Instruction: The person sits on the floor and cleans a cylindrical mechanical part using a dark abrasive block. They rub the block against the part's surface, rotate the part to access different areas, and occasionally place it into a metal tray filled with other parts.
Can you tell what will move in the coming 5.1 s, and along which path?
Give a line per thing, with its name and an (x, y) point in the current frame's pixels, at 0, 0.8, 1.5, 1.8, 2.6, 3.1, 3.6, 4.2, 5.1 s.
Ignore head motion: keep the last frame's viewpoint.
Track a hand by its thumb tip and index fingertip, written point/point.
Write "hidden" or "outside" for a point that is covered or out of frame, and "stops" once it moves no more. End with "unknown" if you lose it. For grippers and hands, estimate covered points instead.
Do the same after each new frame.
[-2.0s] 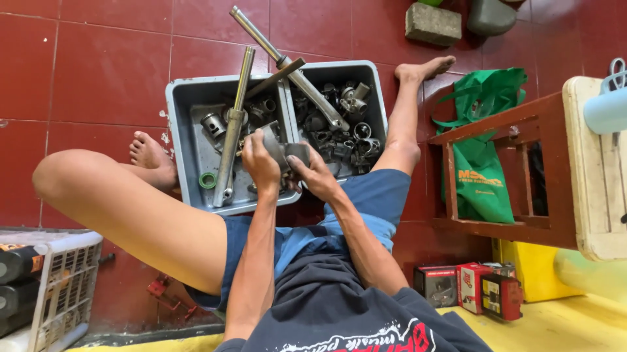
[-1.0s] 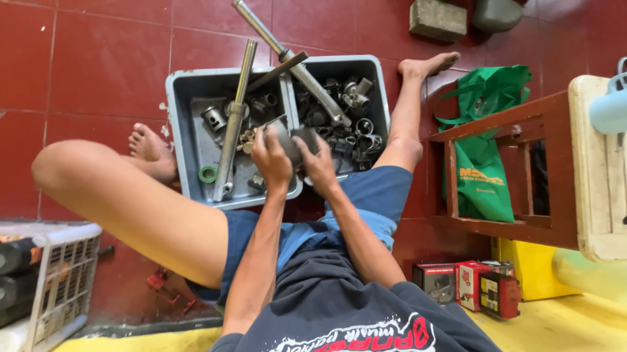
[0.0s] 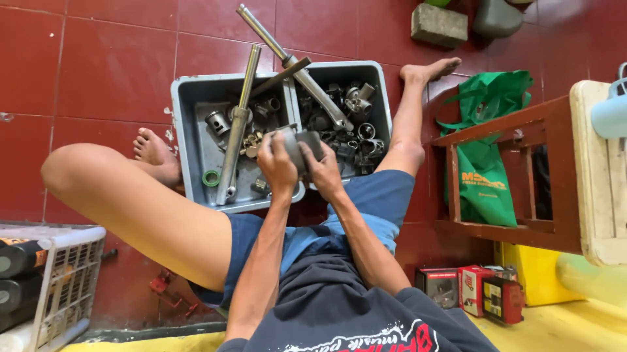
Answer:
grey cylindrical metal part: (291, 148) (291, 140) (291, 146) (281, 139) (284, 144) (284, 140) (285, 142) (292, 146) (286, 143)
dark abrasive block: (310, 144) (313, 141) (322, 129) (337, 141) (305, 144) (306, 148) (310, 155) (314, 150) (310, 146)
left hand: (280, 130)/(285, 130) (277, 127)/(287, 130) (276, 132)/(290, 134) (261, 125)/(277, 132) (276, 127)/(280, 129) (275, 125)/(283, 129) (272, 126)/(282, 131) (282, 128)/(287, 131) (274, 130)/(282, 134)
right hand: (301, 140)/(299, 148) (306, 135)/(302, 141) (322, 124)/(319, 142) (334, 132)/(331, 150) (299, 145)/(295, 151) (300, 147)/(296, 156) (300, 152)/(298, 160) (306, 147)/(302, 158) (300, 144)/(297, 149)

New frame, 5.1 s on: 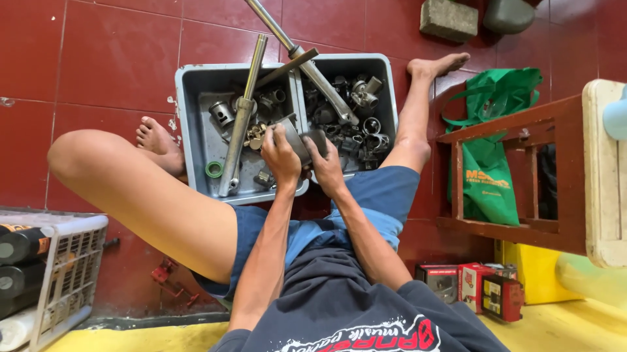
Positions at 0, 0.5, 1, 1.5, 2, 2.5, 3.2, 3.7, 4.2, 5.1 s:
grey cylindrical metal part: (292, 138) (290, 143) (286, 139) (289, 139) (290, 138) (286, 139) (295, 142) (290, 134) (280, 135) (277, 137)
dark abrasive block: (315, 142) (311, 142) (305, 143) (311, 147) (315, 148) (313, 151) (317, 142) (317, 133) (333, 150) (308, 153)
left hand: (281, 125)/(288, 129) (280, 125)/(289, 130) (275, 125)/(283, 128) (277, 123)/(286, 128) (279, 125)/(286, 127) (273, 126)/(284, 128) (288, 124)/(292, 125) (278, 124)/(290, 127) (262, 124)/(268, 119) (262, 124)/(273, 125)
right hand: (306, 140)/(303, 144) (304, 140)/(301, 149) (299, 142)/(297, 154) (301, 145)/(298, 160) (305, 142)/(299, 157) (304, 143)/(296, 158) (307, 138)/(303, 159) (310, 128)/(304, 153) (322, 149)/(322, 148) (299, 150)/(298, 165)

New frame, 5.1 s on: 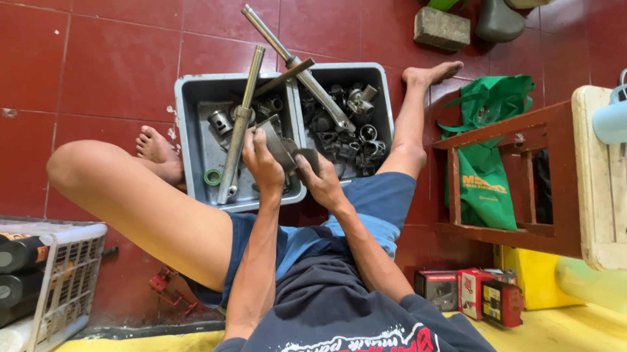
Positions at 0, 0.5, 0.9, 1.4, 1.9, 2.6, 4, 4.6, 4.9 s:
right hand: (298, 157)/(297, 171) (297, 155)/(297, 167) (298, 154)/(299, 168) (294, 150)/(298, 167) (297, 150)/(302, 171) (297, 150)/(296, 169) (298, 148)/(294, 153) (297, 151)/(290, 148) (293, 156)/(288, 152)

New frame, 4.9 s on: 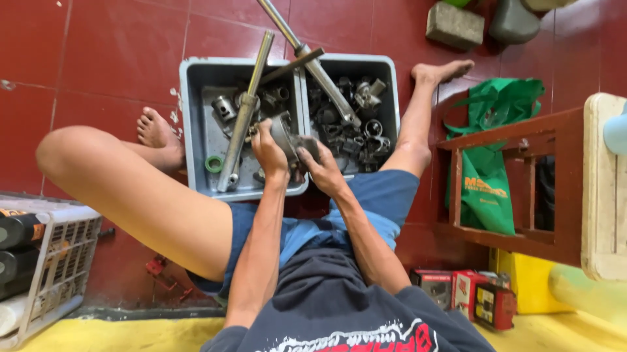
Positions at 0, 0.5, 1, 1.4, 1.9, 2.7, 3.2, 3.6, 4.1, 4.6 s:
grey cylindrical metal part: (282, 138) (281, 134) (278, 134) (285, 134) (296, 143) (288, 139) (280, 136) (285, 141) (278, 140) (277, 139)
dark abrasive block: (308, 148) (307, 144) (331, 156) (338, 154) (331, 150) (306, 157) (302, 170) (314, 149) (318, 147) (346, 146)
left hand: (269, 123)/(281, 125) (269, 121)/(282, 123) (265, 121)/(281, 131) (275, 112)/(288, 113) (281, 117)/(305, 110) (270, 119)/(284, 114) (258, 117)/(273, 112) (266, 121)/(281, 113) (256, 120)/(274, 111) (253, 119)/(270, 111)
right hand: (298, 147)/(294, 143) (303, 144)/(297, 136) (324, 156)/(319, 146) (338, 144)/(332, 165) (322, 147)/(333, 140) (300, 149)/(299, 151) (296, 161)/(295, 163) (307, 143)/(309, 145) (322, 148)/(315, 145) (363, 137)/(346, 153)

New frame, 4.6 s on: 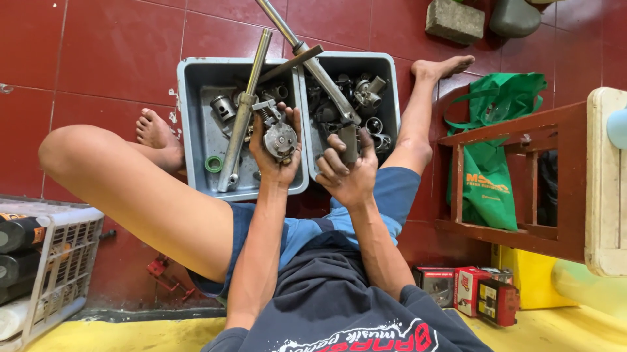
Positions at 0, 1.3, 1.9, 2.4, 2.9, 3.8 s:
dark abrasive block: (348, 143) (305, 137) (304, 138) (312, 141) (312, 145) (311, 140)
left hand: (254, 116)/(271, 108) (282, 113)/(279, 115) (285, 110)/(269, 112) (267, 118)/(271, 117) (261, 117)/(266, 111) (290, 114)/(293, 116)
right hand: (365, 134)/(347, 150) (304, 140)/(302, 149) (300, 143)/(303, 147) (308, 141)/(308, 148) (309, 146)/(311, 144) (306, 146)/(306, 146)

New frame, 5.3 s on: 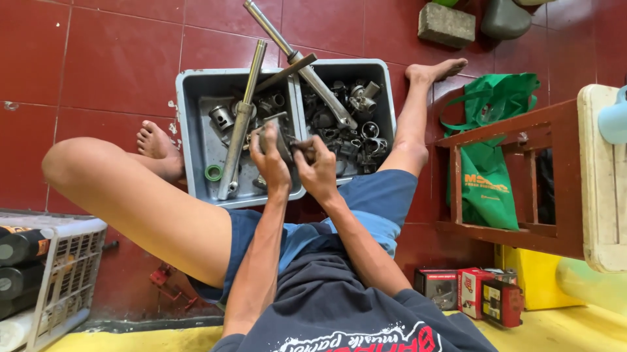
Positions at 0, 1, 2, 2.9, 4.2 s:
grey cylindrical metal part: (278, 140) (277, 136) (271, 141) (259, 132) (288, 139)
dark abrasive block: (304, 149) (301, 149) (301, 166) (297, 170) (305, 137)
left hand: (274, 123)/(277, 128) (274, 119)/(277, 125) (255, 114)/(265, 125) (236, 110)/(250, 118) (278, 121)/(284, 117)
right hand: (295, 151)/(294, 148) (293, 152)/(294, 151) (297, 170)/(295, 166) (293, 176)/(292, 171) (303, 146)/(302, 129)

